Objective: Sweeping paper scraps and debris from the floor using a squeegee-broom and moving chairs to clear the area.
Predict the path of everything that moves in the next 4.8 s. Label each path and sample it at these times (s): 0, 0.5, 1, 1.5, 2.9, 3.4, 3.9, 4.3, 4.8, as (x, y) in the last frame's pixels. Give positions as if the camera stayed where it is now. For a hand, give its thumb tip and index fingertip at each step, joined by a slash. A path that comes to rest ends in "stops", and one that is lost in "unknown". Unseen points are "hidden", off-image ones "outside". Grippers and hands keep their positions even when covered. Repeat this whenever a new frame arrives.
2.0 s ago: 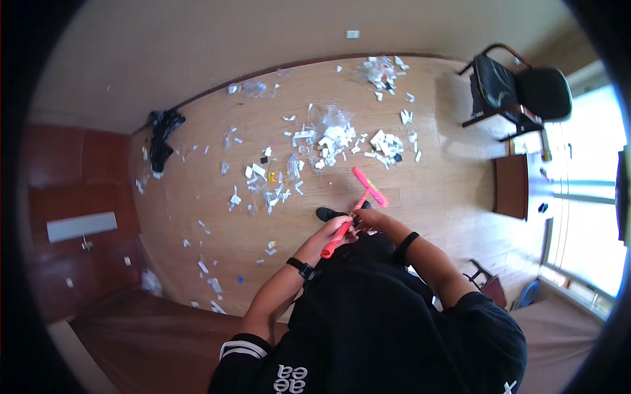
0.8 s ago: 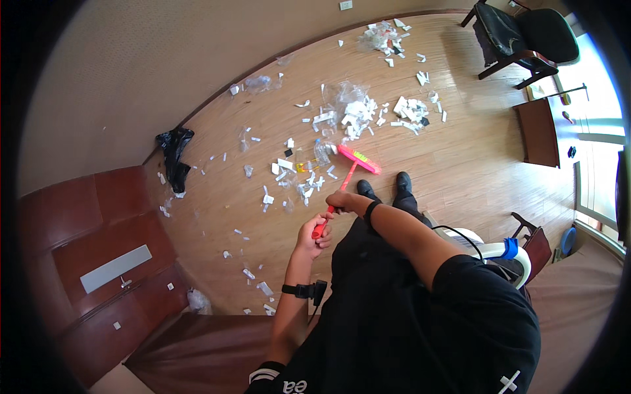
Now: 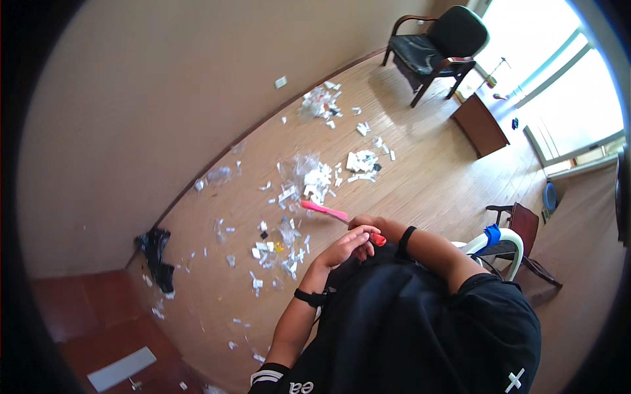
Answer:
pink broom with red handle: (339, 217) (421, 156) (414, 140) (369, 145) (406, 98) (370, 102) (335, 105) (314, 106) (361, 70)
left hand: (367, 234)/(378, 234) (417, 186)/(416, 178) (396, 156)/(398, 159) (361, 156)/(362, 163) (412, 111)/(408, 112) (357, 115)/(357, 120) (340, 112)/(337, 116) (370, 92)/(360, 96) (388, 73)/(380, 76)
right hand: (367, 232)/(366, 236) (403, 171)/(403, 173) (385, 164)/(385, 165) (338, 174)/(342, 173) (390, 121)/(391, 122) (351, 133)/(352, 132) (323, 133)/(324, 134) (346, 134)/(342, 135) (370, 105)/(367, 106)

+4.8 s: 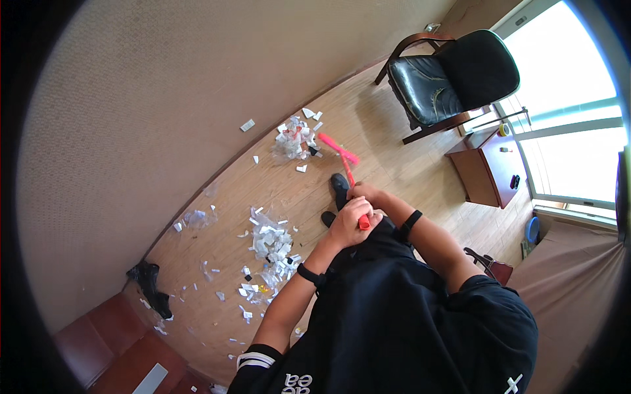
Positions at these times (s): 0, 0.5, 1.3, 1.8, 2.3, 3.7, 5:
pink broom with red handle: (346, 166) (339, 143) (289, 161) (271, 172) (336, 120) (256, 138) (206, 178)
left hand: (380, 216)/(368, 218) (329, 172)/(329, 176) (275, 205)/(279, 211) (308, 175)/(300, 182) (359, 143)/(352, 141) (238, 177)/(241, 175) (232, 170)/(226, 164)
right hand: (352, 203)/(348, 201) (320, 172)/(321, 176) (274, 209)/(278, 212) (281, 208)/(281, 206) (331, 153)/(332, 159) (251, 181)/(255, 183) (238, 173)/(239, 173)

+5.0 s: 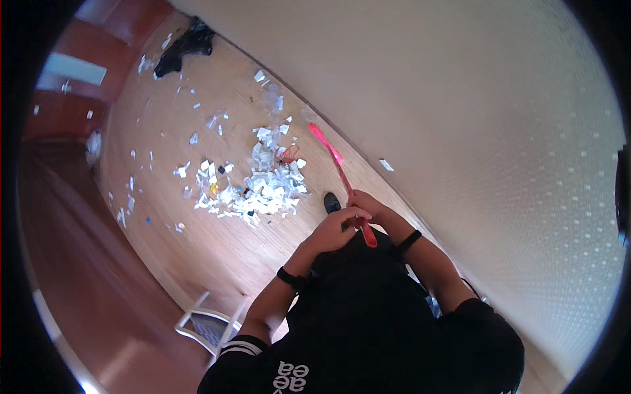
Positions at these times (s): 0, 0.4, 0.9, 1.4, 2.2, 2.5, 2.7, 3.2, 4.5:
pink broom with red handle: (340, 171) (306, 207) (292, 247) (286, 213) (249, 156) (235, 145) (228, 146) (241, 207) (200, 188)
left hand: (358, 228)/(363, 220) (327, 209)/(337, 212) (308, 226)/(313, 223) (318, 197)/(311, 196) (263, 166)/(265, 162) (249, 168)/(251, 163) (248, 168)/(251, 165) (265, 213)/(268, 211) (211, 150)/(213, 148)
right hand: (347, 202)/(347, 200) (338, 223)/(339, 221) (290, 231)/(297, 234) (281, 192)/(288, 195) (245, 178)/(252, 173) (253, 190)/(257, 185) (256, 195)/(262, 192) (256, 222)/(267, 219) (188, 153)/(188, 155)

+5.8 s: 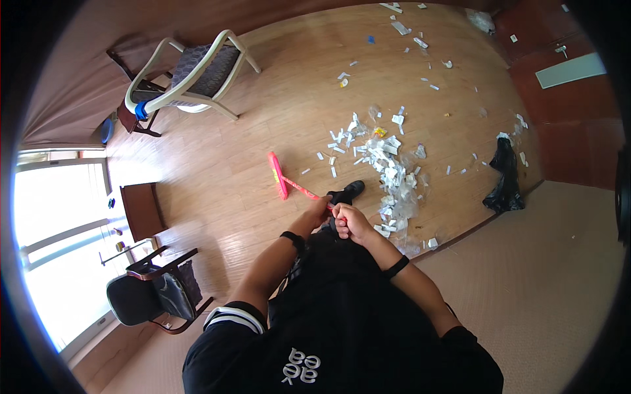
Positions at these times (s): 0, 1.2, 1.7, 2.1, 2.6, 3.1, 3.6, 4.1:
pink broom with red handle: (299, 188) (416, 144) (383, 117) (339, 114) (377, 111) (412, 110) (409, 84) (338, 55)
left hand: (333, 194)/(333, 204) (425, 173)/(423, 176) (400, 151)/(399, 156) (367, 141)/(366, 145) (414, 148)/(413, 154) (437, 149)/(435, 152) (428, 121)/(426, 124) (366, 83)/(367, 87)
right hand: (340, 216)/(340, 216) (426, 176)/(423, 183) (412, 162)/(412, 169) (385, 142)/(383, 143) (433, 144)/(432, 146) (449, 135)/(446, 138) (431, 104)/(430, 114) (383, 71)/(384, 73)

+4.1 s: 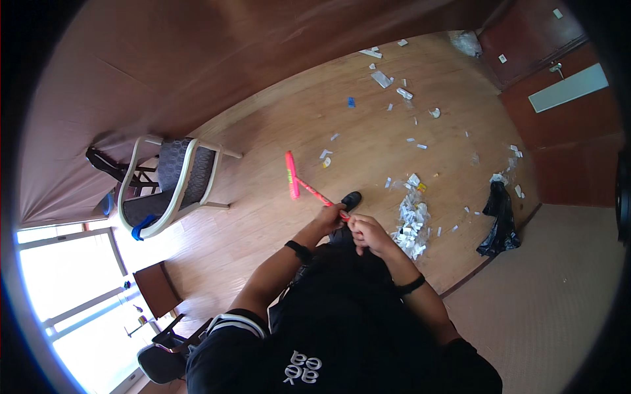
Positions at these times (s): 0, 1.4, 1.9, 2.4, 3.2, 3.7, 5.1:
pink broom with red handle: (311, 190) (420, 165) (388, 126) (343, 109) (424, 126) (403, 87) (450, 74)
left hand: (344, 205)/(345, 210) (433, 199)/(431, 201) (402, 163)/(401, 167) (362, 137)/(361, 138) (433, 161)/(429, 163) (417, 126)/(415, 127) (444, 95)/(444, 96)
right hand: (354, 227)/(355, 230) (437, 195)/(433, 200) (414, 170)/(412, 173) (378, 125)/(377, 126) (436, 139)/(431, 145) (427, 107)/(427, 109) (444, 75)/(438, 80)

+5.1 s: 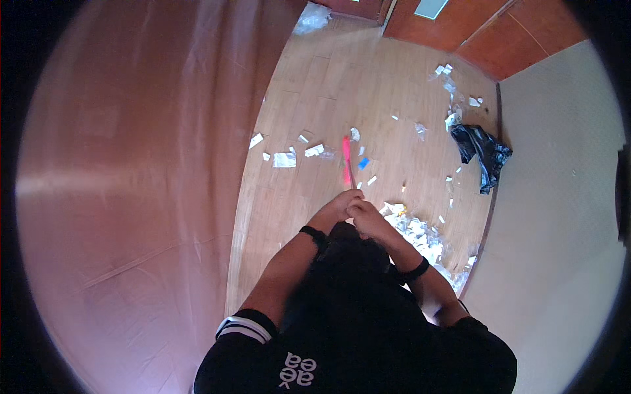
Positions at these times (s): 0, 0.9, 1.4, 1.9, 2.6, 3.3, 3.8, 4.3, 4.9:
pink broom with red handle: (350, 171) (253, 167) (259, 154) (292, 137) (310, 117) (287, 113) (344, 93) (406, 93) (419, 94)
left hand: (362, 198)/(364, 200) (284, 176)/(282, 179) (297, 167)/(295, 171) (328, 158)/(328, 162) (325, 146)/(322, 151) (318, 132)/(320, 138) (368, 121)/(368, 125) (400, 112)/(399, 117) (389, 86)/(386, 89)
right hand: (350, 208)/(349, 215) (275, 183)/(277, 186) (287, 165)/(290, 168) (320, 153)/(322, 159) (299, 142)/(299, 152) (311, 125)/(309, 132) (375, 103)/(370, 111) (401, 87)/(396, 94) (401, 79)/(395, 88)

